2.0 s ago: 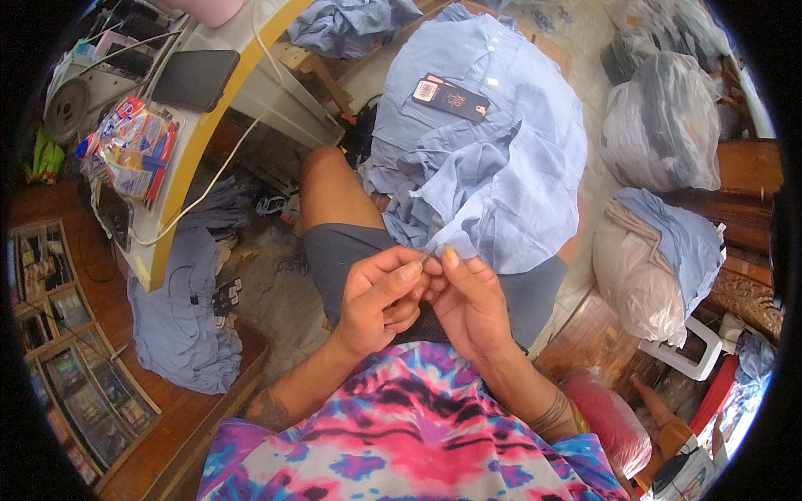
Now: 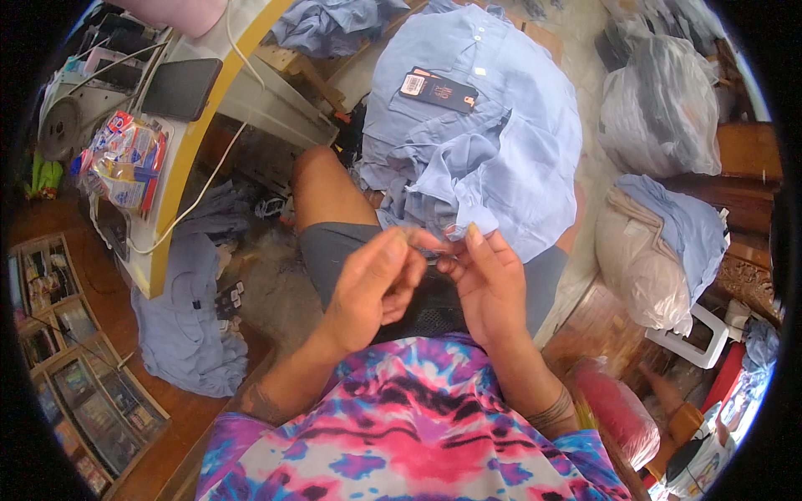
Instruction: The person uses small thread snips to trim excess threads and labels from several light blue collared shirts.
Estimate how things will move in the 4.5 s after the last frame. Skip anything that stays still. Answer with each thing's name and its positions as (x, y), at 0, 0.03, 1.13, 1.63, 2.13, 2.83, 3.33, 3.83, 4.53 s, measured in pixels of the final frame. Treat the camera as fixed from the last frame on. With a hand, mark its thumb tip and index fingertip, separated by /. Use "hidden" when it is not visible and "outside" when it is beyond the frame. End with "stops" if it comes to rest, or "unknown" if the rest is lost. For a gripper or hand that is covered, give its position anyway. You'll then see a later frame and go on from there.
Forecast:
small metal thread snips: (432, 256) (434, 257) (422, 261) (399, 282) (410, 287) (408, 297) (408, 294) (403, 288) (403, 285)
light blue collared shirt with dark hang tag: (471, 157) (469, 156) (459, 160) (452, 159) (449, 162) (438, 163) stops
left hand: (390, 231)/(427, 237) (394, 237)/(436, 243) (405, 261)/(442, 269) (388, 270)/(413, 270) (393, 275)/(431, 275) (393, 273)/(428, 275) (392, 271)/(428, 273) (387, 269)/(422, 273) (385, 266)/(422, 271)
right hand: (475, 231)/(459, 224) (475, 231)/(459, 222) (450, 243)/(445, 232) (435, 254)/(435, 238) (443, 254)/(435, 235) (441, 253)/(437, 237) stops

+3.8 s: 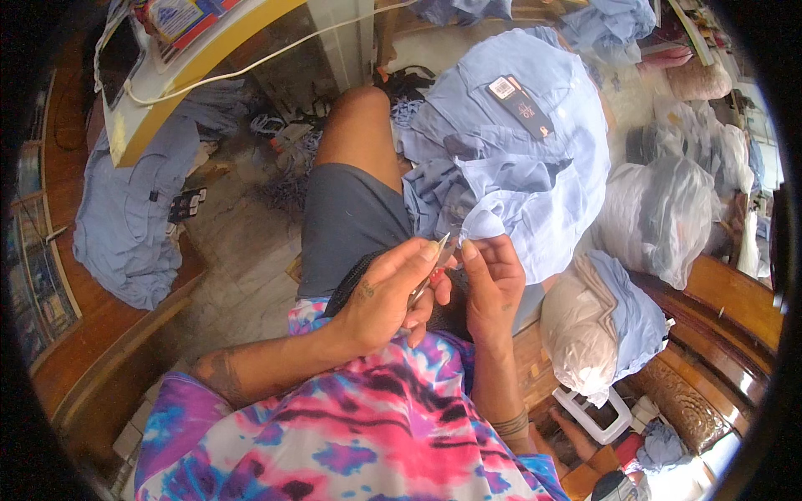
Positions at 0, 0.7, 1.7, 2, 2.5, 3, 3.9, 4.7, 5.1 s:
small metal thread snips: (431, 271) (431, 267) (428, 237) (431, 234) (418, 222) (423, 247) (427, 275) (414, 255) (444, 285)
light blue collared shirt with dark hang tag: (508, 169) (506, 167) (510, 163) (509, 162) (496, 161) (498, 158) (525, 171) stops
left hand: (427, 245)/(452, 263) (425, 241)/(452, 261) (435, 242)/(439, 242) (437, 245)/(438, 238) (426, 225)/(434, 224) (421, 224)/(442, 233) (440, 256)/(462, 245) (423, 235)/(447, 223) (444, 254)/(469, 249)
right hand: (467, 247)/(468, 231) (466, 246)/(468, 230) (466, 246)/(463, 234) (464, 226)/(453, 240) (446, 232)/(435, 232) (456, 238)/(442, 231) (462, 261)/(446, 252) (479, 262)/(464, 255) (485, 260)/(469, 251)

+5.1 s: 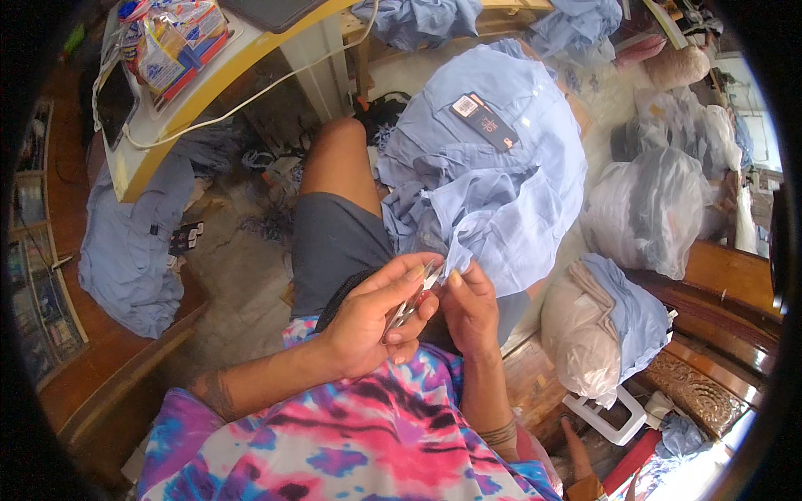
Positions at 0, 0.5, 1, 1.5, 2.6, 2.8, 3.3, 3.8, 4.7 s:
small metal thread snips: (415, 297) (412, 298) (406, 278) (420, 236) (416, 263) (410, 271) (399, 280) (398, 272) (438, 269)
light blue collared shirt with dark hang tag: (484, 185) (482, 184) (486, 180) (510, 174) (506, 184) (506, 185) (503, 186) (508, 190) (531, 204)
left hand: (411, 268)/(438, 262) (413, 270)/(439, 263) (404, 253)/(427, 247) (424, 233)/(435, 222) (419, 230)/(430, 256) (415, 236)/(427, 260) (407, 250)/(412, 267) (399, 244)/(418, 255) (445, 253)/(444, 253)
right hand: (456, 271)/(440, 264) (455, 272)/(438, 265) (437, 267)/(421, 265) (450, 235)/(426, 234) (449, 239)/(440, 232) (443, 247)/(433, 236) (431, 260)/(421, 252) (428, 271)/(424, 256) (447, 272)/(431, 246)

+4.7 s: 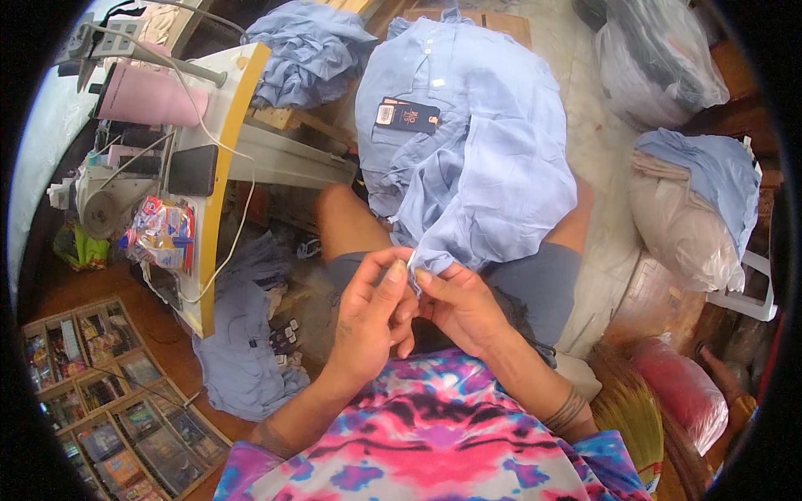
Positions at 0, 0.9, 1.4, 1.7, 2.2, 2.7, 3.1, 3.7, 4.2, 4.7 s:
small metal thread snips: (406, 278) (401, 298) (407, 279) (398, 281) (394, 291) (405, 295) (414, 271) (409, 249) (401, 206) (404, 167)
light blue collared shirt with dark hang tag: (466, 160) (474, 161) (474, 164) (475, 165) (477, 161) (481, 159) (480, 158) (477, 157) (481, 168) (473, 168)
left hand: (394, 264)/(412, 258) (390, 265)/(420, 288) (387, 263)/(405, 286) (391, 254)/(409, 277) (387, 260)/(418, 265) (408, 260)/(425, 273) (419, 280)/(426, 282) (414, 253)/(423, 252) (410, 216)/(414, 226) (413, 171)/(408, 191)
right hand: (425, 273)/(407, 257) (431, 263)/(418, 263) (420, 273)/(411, 274) (421, 285)/(411, 270) (423, 290)/(418, 244) (432, 289)/(426, 244) (433, 298)/(424, 249) (430, 295)/(427, 261) (423, 301)/(427, 269) (404, 304)/(418, 293)

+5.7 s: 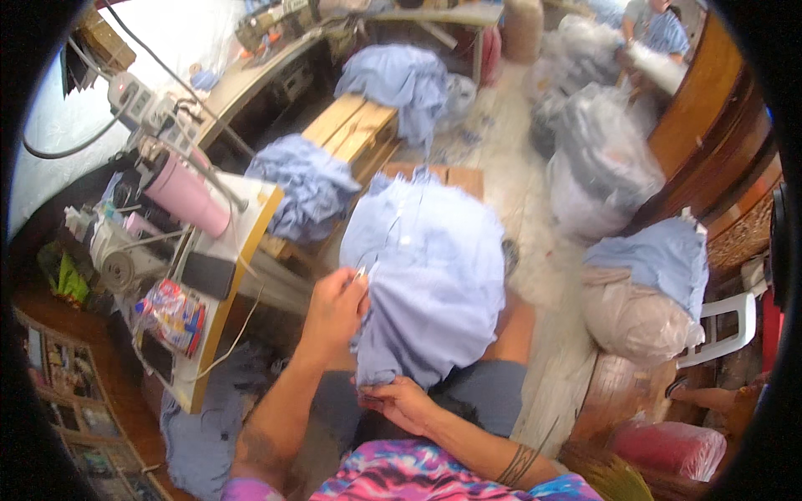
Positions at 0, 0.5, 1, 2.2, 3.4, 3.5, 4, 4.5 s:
small metal thread snips: (361, 274) (374, 299) (372, 323) (375, 324) (376, 119) (377, 99) (393, 322) (375, 312)
light blue collared shirt with dark hang tag: (424, 288) (426, 296) (409, 297) (413, 302) (394, 285) (394, 283) (406, 283) (385, 275)
left hand: (365, 279)/(365, 293) (374, 310)/(381, 317) (374, 330)/(380, 335) (375, 328)/(382, 335) (379, 133)/(387, 152) (378, 118)/(389, 139) (396, 323)/(402, 326) (377, 319)/(380, 314)
right hand: (367, 387)/(358, 371) (409, 307)/(392, 314) (395, 323)/(387, 331) (392, 363)/(394, 360) (424, 124)/(408, 135) (422, 110)/(410, 117) (419, 318)/(410, 327) (399, 298)/(396, 310)

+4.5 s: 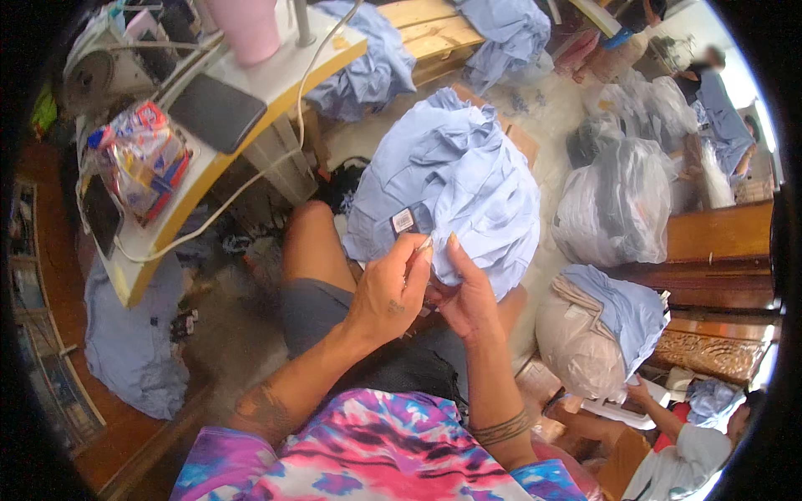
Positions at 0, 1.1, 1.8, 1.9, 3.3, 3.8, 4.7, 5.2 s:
small metal thread snips: (424, 244) (409, 269) (405, 259) (404, 259) (399, 262) (404, 260) (400, 267) (397, 262)
light blue collared shirt with dark hang tag: (451, 207) (426, 215) stops
left hand: (427, 255)/(426, 248) (413, 275)/(415, 273) (407, 261)/(413, 269) (406, 261)/(410, 269) (401, 265)/(404, 270) (405, 267)/(408, 272) (400, 274)/(397, 259) (397, 262)/(396, 255)
right hand: (453, 239)/(438, 249) (441, 258)/(437, 254) (431, 267)/(422, 270) (430, 270)/(421, 272) (411, 277)/(425, 252) (430, 266)/(421, 267) (422, 268)/(416, 262) (419, 268)/(417, 258)

